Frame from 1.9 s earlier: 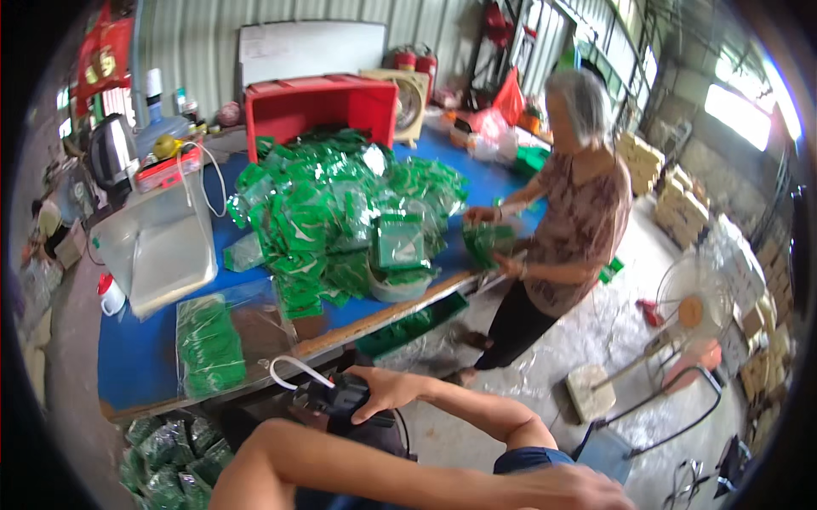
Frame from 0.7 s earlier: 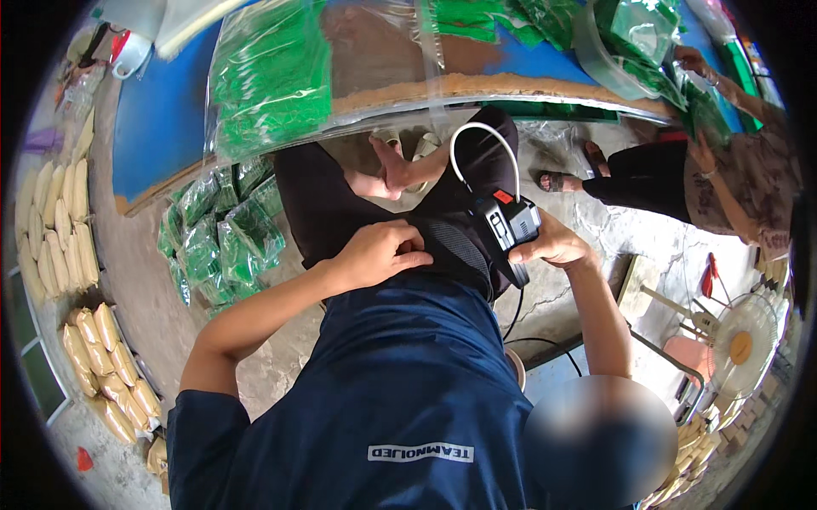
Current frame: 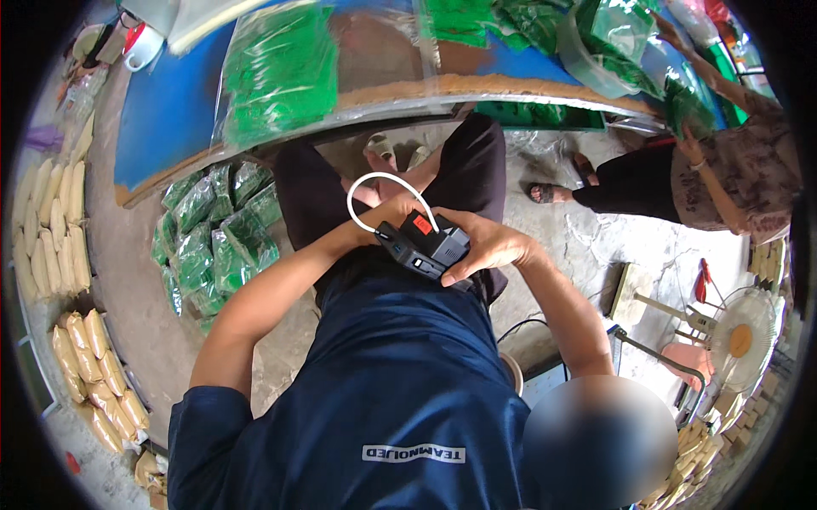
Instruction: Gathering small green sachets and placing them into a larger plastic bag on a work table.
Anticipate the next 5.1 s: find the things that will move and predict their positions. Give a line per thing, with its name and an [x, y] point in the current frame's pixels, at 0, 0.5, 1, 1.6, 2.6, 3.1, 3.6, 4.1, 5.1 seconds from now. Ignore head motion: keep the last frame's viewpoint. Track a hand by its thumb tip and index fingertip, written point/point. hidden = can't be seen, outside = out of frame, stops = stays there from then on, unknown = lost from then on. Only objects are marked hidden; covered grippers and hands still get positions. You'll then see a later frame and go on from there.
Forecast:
black electronic device with white cable: [428, 244] [433, 266] [441, 273] [446, 267] [454, 264] [429, 252] hidden hidden hidden
left hand: [426, 239]/[431, 231] [438, 241]/[440, 238] [441, 244]/[441, 238] [437, 244]/[434, 239] [433, 239]/[428, 236] [425, 235]/[423, 233] [392, 232]/[392, 226] [360, 273]/[349, 260] [352, 286]/[349, 267]
right hand: [441, 288]/[413, 223] [445, 302]/[442, 243] [443, 303]/[458, 245] [442, 291]/[467, 236] [484, 268]/[487, 260] [431, 265]/[446, 222] [430, 255]/[447, 215] [451, 279]/[440, 222] [436, 283]/[415, 231]

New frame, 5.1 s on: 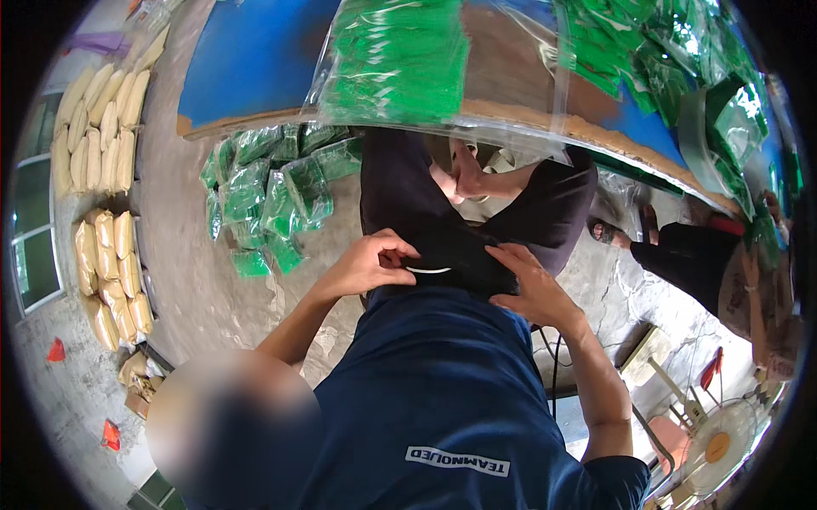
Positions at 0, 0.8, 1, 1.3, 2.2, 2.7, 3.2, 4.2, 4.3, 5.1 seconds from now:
large clear plastic bag of green sachets: [431, 61] [431, 61] [431, 61] [431, 61] [431, 61] [431, 61] [431, 61] [431, 61] [431, 61] [408, 59]
left hand: [414, 278]/[415, 258] [413, 265]/[404, 260] [412, 261]/[401, 254] [461, 285]/[468, 274] [485, 279]/[477, 252] [382, 228]/[383, 215] [395, 291]/[387, 274] [388, 260]/[376, 226] [391, 250]/[377, 215] [396, 126]/[425, 62]
right hand: [493, 300]/[491, 244] [484, 283]/[491, 247] [500, 290]/[512, 261] [513, 282]/[519, 259] [522, 321]/[536, 304] [553, 372]/[558, 379] [408, 272]/[411, 261] [549, 230]/[554, 218] [579, 224]/[588, 211] [695, 155]/[718, 109]

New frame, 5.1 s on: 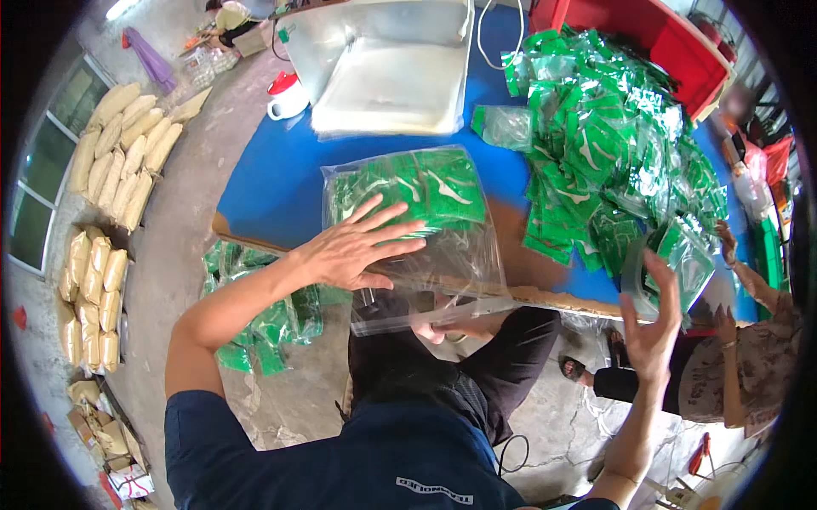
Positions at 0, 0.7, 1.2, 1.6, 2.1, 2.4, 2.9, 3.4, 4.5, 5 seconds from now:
large clear plastic bag of green sachets: [411, 229] [383, 206] stops
stack of green sachets: [683, 261] [683, 261] [678, 268] [678, 263] [716, 278] [616, 257] [494, 224] [502, 224] [511, 254] [523, 319]
left hand: [394, 281]/[423, 233] [411, 254]/[415, 253] [448, 351]/[451, 355] [481, 359]/[489, 360] [656, 300]/[626, 201] [597, 276]/[592, 147] [471, 249]/[474, 180] [493, 263]/[457, 178] [496, 281]/[481, 223] [509, 321]/[489, 235]
right hand: [626, 296]/[647, 255] [670, 258]/[668, 199] [682, 239]/[672, 233] [705, 250]/[698, 250] [722, 229]/[710, 219] [641, 198]/[629, 176] [479, 262]/[517, 205] [484, 256]/[531, 207] [518, 281]/[551, 227] [518, 334]/[537, 271]

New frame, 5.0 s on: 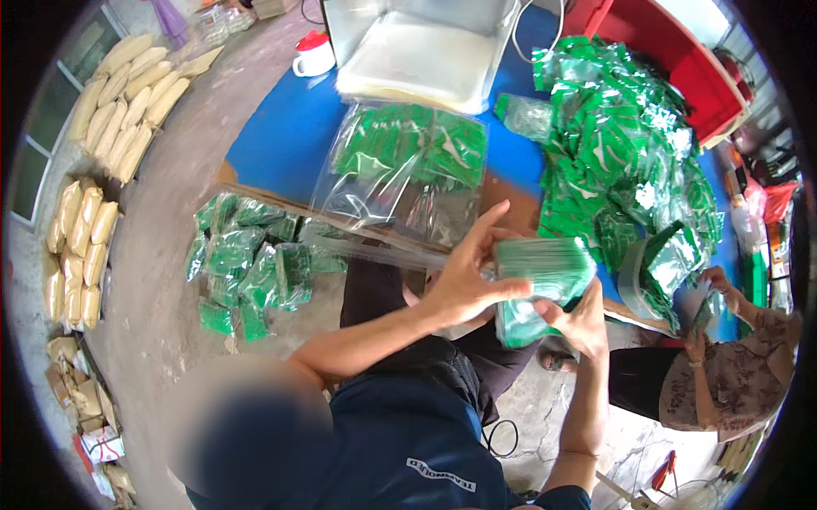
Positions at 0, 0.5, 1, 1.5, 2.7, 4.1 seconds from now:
large clear plastic bag of green sachets: [403, 172] [403, 172] [409, 174] [437, 191] [439, 192] [449, 195]
stack of green sachets: [543, 283] [502, 307] [432, 305] [440, 230] [426, 203] hidden
left hand: [524, 289]/[510, 208] [479, 288]/[460, 235] [391, 190]/[392, 181] [467, 196]/[466, 183] [395, 127]/[393, 126] [419, 158]/[414, 135]
right hand: [529, 306]/[549, 250] [483, 341]/[507, 287] [431, 296]/[435, 273] [455, 193]/[436, 184] [512, 174]/[472, 159] [491, 210]/[494, 194]

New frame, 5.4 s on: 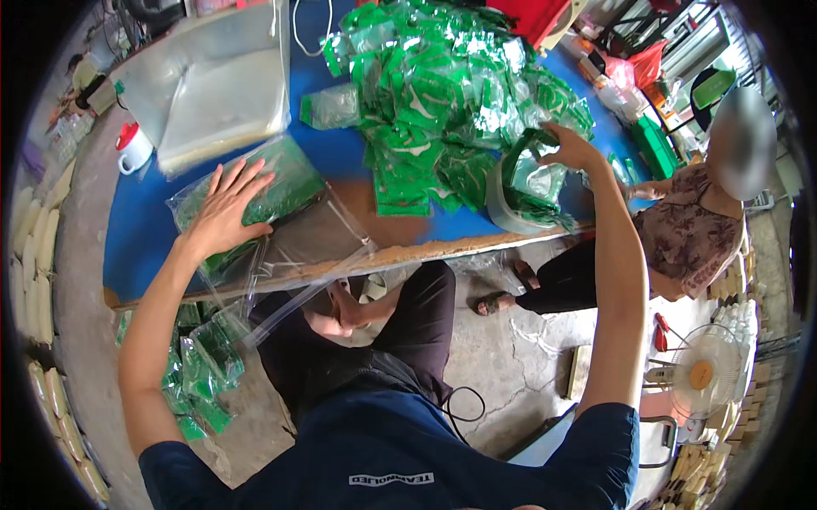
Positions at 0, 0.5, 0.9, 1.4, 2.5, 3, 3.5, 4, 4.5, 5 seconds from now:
large clear plastic bag of green sachets: [266, 227] [210, 223] stops
stack of green sachets: [534, 168] [503, 140] [332, 212] [326, 196] [318, 251] [333, 241] [417, 208] [324, 216] [344, 237] [331, 245]
left hand: [262, 232]/[268, 175] [321, 212]/[256, 111] [343, 239]/[318, 178] [336, 243]/[296, 165] [313, 292]/[314, 234] [309, 258]/[308, 218] [250, 275]/[213, 227] [283, 252]/[319, 203] [317, 228]/[354, 217] [311, 237]/[344, 220]
right hand: [541, 156]/[541, 119] [497, 119]/[494, 103] [368, 152]/[334, 148] [338, 256]/[357, 176] [374, 231]/[338, 255] [344, 265]/[372, 206] [444, 229]/[427, 202] [327, 256]/[413, 185] [403, 282]/[424, 235] [398, 270]/[401, 259]

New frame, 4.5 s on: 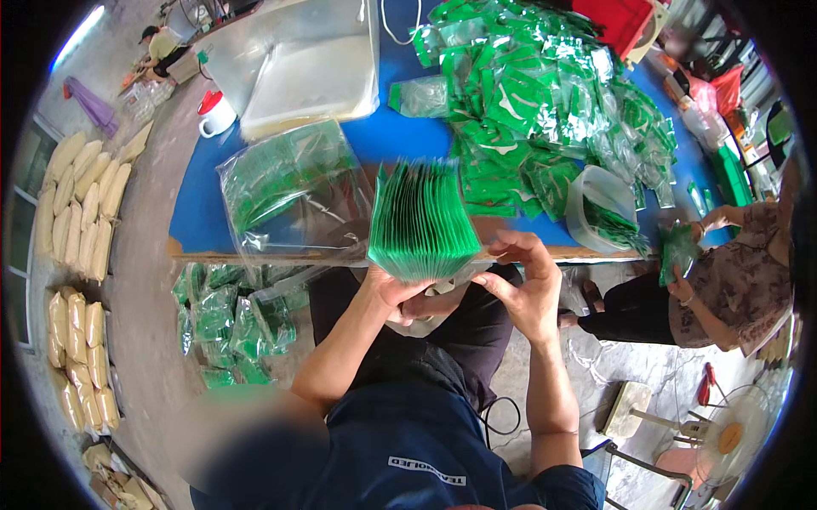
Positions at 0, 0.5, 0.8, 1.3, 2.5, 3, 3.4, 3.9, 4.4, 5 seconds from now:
stack of green sachets: [421, 223] [407, 229] [402, 232] stops
left hand: [395, 211]/[434, 206] [389, 219]/[424, 207] [383, 221]/[420, 210] [406, 243]/[435, 232] [423, 252]/[441, 238] [425, 268]/[432, 243] [402, 243]/[423, 230] [376, 229]/[413, 222] [365, 235]/[409, 223] [379, 247]/[408, 228]
right hand: [472, 277]/[500, 233] [469, 264]/[474, 253] [472, 275]/[452, 259] [453, 280]/[464, 263] [448, 289]/[429, 271] [420, 298]/[440, 275] [434, 295]/[416, 282] [406, 312]/[426, 281] [419, 296]/[410, 280] [416, 292]/[402, 274]

